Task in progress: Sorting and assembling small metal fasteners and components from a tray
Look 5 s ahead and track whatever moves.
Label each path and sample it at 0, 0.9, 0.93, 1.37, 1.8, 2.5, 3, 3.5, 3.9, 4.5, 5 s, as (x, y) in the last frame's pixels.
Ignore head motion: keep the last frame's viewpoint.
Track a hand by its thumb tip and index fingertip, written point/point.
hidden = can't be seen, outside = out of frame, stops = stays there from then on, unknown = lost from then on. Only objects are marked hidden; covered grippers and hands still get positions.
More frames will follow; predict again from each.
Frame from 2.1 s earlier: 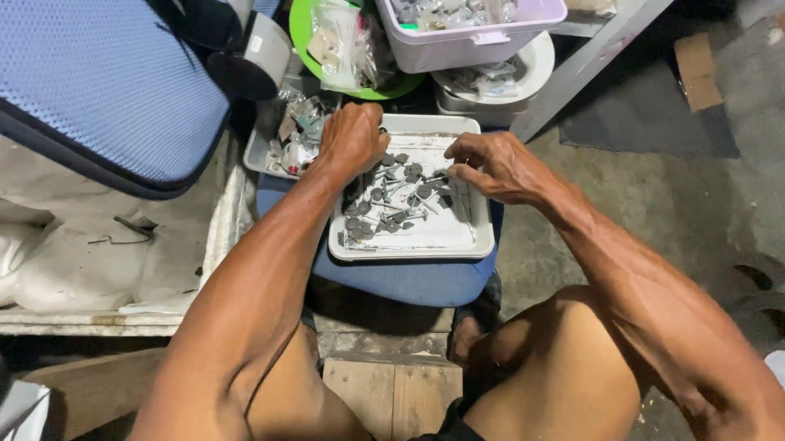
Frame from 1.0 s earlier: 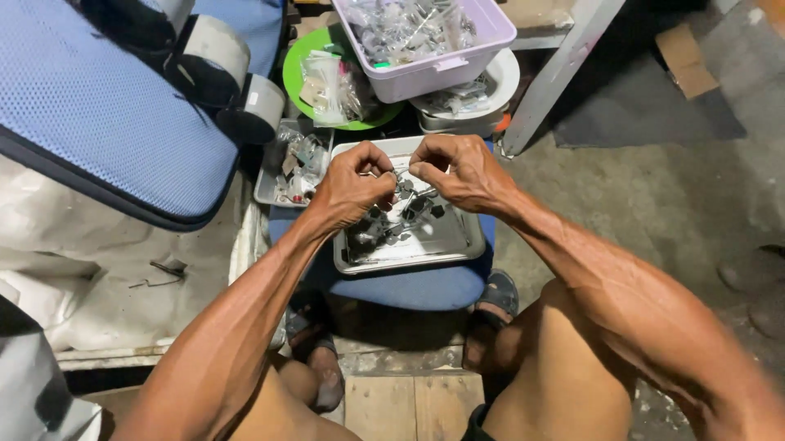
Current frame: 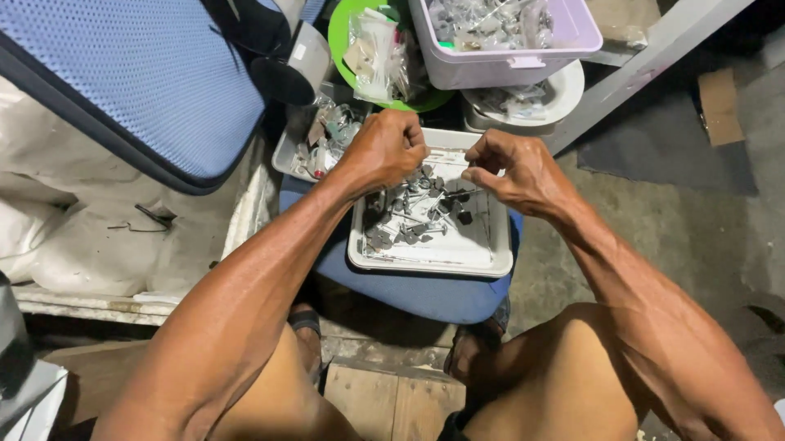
small metal nail: hidden hidden hidden (455, 156) (450, 156) (459, 186) (462, 158) (455, 168) (447, 156) hidden hidden
left hand: (424, 149)/(420, 153) (432, 161)/(433, 157) (433, 162)/(435, 158) (433, 164)/(433, 170) (446, 163)/(442, 151) (419, 187)/(427, 185) (456, 165)/(456, 159) (449, 172)/(448, 164) (457, 151)/(449, 155) (418, 184)/(411, 182) (409, 145)/(412, 145)
right hand: (470, 173)/(469, 163) (473, 161)/(465, 146) (472, 161)/(464, 147) (462, 167)/(462, 154) (459, 160)/(457, 150) (467, 190)/(459, 187) (478, 163)/(472, 164) (464, 170)/(463, 171) (452, 161)/(452, 142) (465, 177)/(463, 171) (447, 218)/(435, 188)

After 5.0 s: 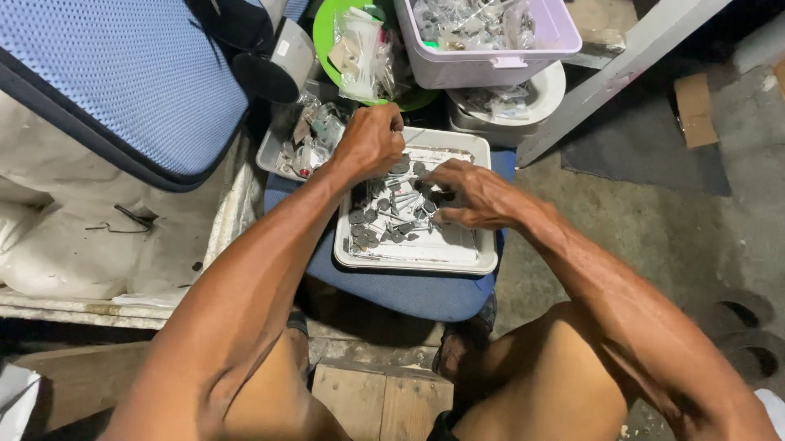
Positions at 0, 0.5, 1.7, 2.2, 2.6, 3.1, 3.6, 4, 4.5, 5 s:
small metal nail: hidden hidden hidden (458, 176) (467, 154) (486, 133) (466, 167) (470, 169) (465, 171) (456, 173)
left hand: (397, 142)/(400, 143) (371, 177)/(379, 178) (405, 178)/(405, 175) (399, 198)/(388, 192) (455, 154)/(451, 164) (412, 140)/(416, 135) (431, 170)/(438, 168) (421, 175)/(423, 175) (420, 229)/(418, 229) (421, 208)/(420, 210)
right hand: (436, 215)/(423, 185) (442, 204)/(438, 196) (432, 225)/(422, 212) (474, 177)/(475, 171) (484, 145)/(492, 135) (488, 146)/(487, 130) (487, 157)/(479, 154) (487, 163)/(478, 161) (487, 174)/(481, 171) (475, 175)/(467, 171)

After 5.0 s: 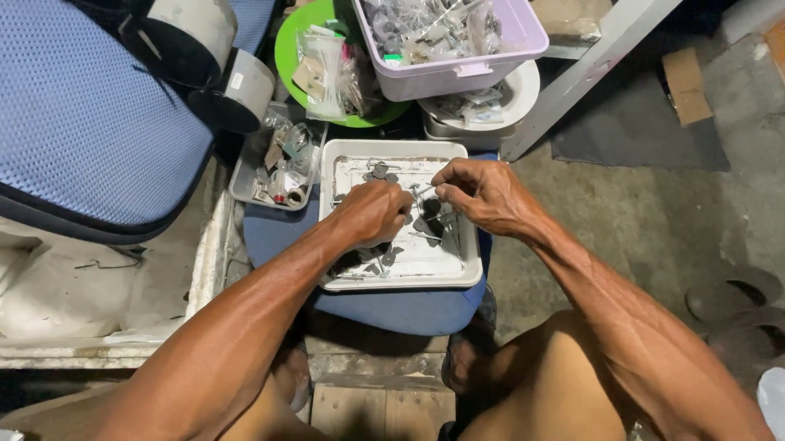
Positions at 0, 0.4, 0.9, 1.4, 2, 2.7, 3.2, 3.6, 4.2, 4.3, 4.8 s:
small metal nail: hidden hidden hidden hidden hidden (423, 237) (423, 219) (409, 215) (405, 200) (407, 195) (405, 184)
left hand: (399, 222)/(399, 224) (419, 227)/(429, 214) (416, 214)/(418, 219) (408, 187)/(411, 180) (420, 190)/(427, 182) (385, 246)/(387, 245) (386, 231)/(390, 231) (384, 204)/(390, 199) (385, 197)/(396, 190) (385, 193)/(396, 187) (392, 180)/(406, 177)
right hand: (445, 189)/(437, 186) (445, 191)/(439, 189) (449, 191)/(441, 188) (444, 188)/(432, 188) (437, 190)/(432, 182) (443, 253)/(441, 245) (436, 231)/(442, 225) (420, 228)/(415, 226) (412, 212)/(410, 208) (413, 201)/(411, 200) (412, 188)/(402, 156)

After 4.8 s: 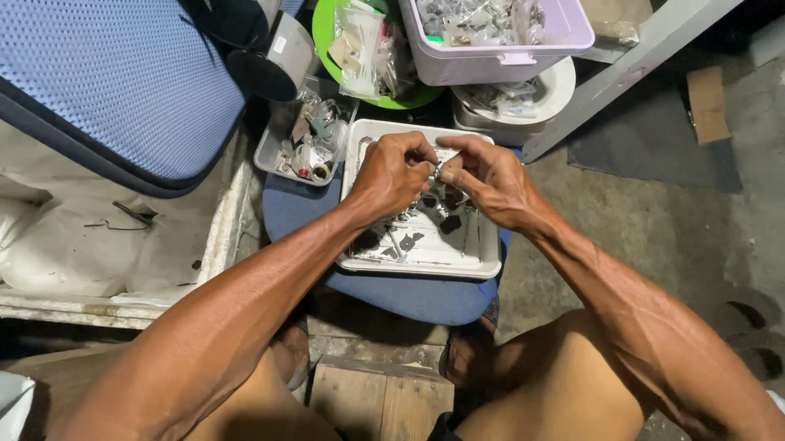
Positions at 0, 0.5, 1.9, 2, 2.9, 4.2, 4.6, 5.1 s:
small metal nail: (437, 170) (438, 143) hidden hidden hidden hidden hidden hidden
small metal nail: hidden hidden (473, 171) (473, 174) (441, 182) hidden hidden hidden
small metal nail: hidden hidden hidden hidden hidden hidden (411, 193) (429, 178)
left hand: (424, 165)/(439, 163) (419, 165)/(424, 165) (444, 225)/(445, 226) (443, 206)/(443, 209) (437, 183)/(441, 178) (408, 147)/(407, 147) (387, 148)/(394, 147) (400, 163)/(408, 160)
right hand: (444, 175)/(437, 142) (442, 169)/(444, 143) (486, 176)/(479, 172) (487, 182)/(479, 174) (448, 188)/(440, 163) (421, 204)/(418, 199) (421, 204)/(418, 195) (440, 185)/(436, 178)

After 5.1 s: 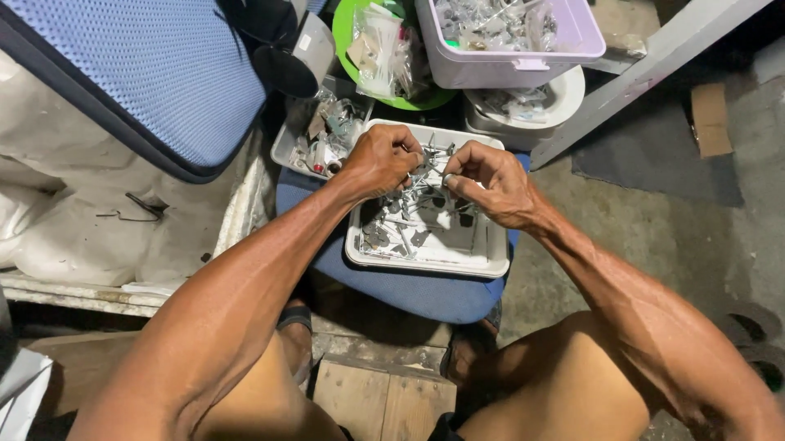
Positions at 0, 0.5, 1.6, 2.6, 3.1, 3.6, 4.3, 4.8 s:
small metal nail: hidden hidden (470, 164) (470, 178) (453, 174) (451, 170) hidden hidden
left hand: (412, 160)/(419, 158) (431, 167)/(440, 166) (433, 201)/(433, 201) (434, 169)/(433, 174) (427, 172)/(434, 166) (445, 173)/(452, 169) (384, 200)/(384, 193) (396, 194)/(400, 200)
right hand: (451, 182)/(448, 176) (448, 177)/(442, 151) (482, 169)/(474, 160) (485, 187)/(476, 180) (462, 184)/(455, 177) (455, 179)/(448, 161) (446, 186)/(442, 177) (459, 176)/(464, 149)

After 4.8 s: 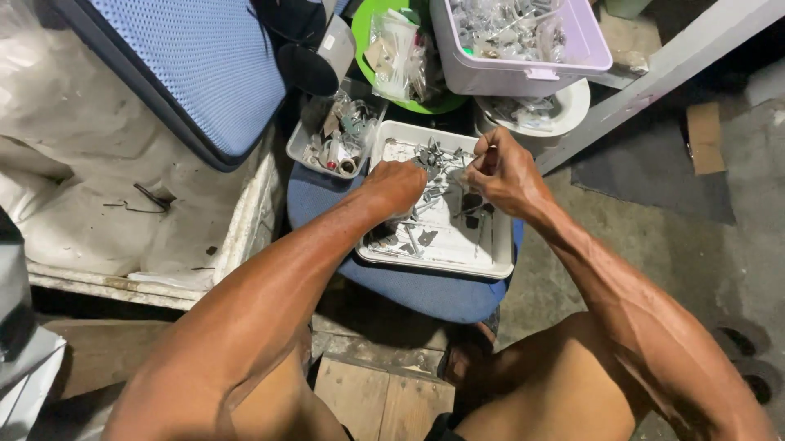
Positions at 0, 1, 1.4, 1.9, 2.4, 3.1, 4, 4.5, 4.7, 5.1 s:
small metal nail: (467, 170) (459, 176) (452, 164) (443, 166) (447, 161) (441, 158) (457, 139) hidden hidden hidden
left hand: (404, 194)/(408, 200) (400, 196)/(397, 194) (428, 186)/(430, 182) (430, 177)/(428, 172) (435, 172)/(432, 167) (439, 165)/(433, 161) (432, 161)/(434, 168) (409, 191)/(409, 191) (439, 194)/(443, 196) (472, 197)/(471, 198)
right hand: (469, 177)/(475, 151) (465, 182)/(459, 171) (458, 172)/(455, 160) (452, 164)/(447, 157) (458, 161)/(452, 155) (453, 159)/(446, 160) (466, 151)/(475, 129) (465, 182)/(461, 178) (494, 164)/(497, 160) (513, 153)/(506, 133)

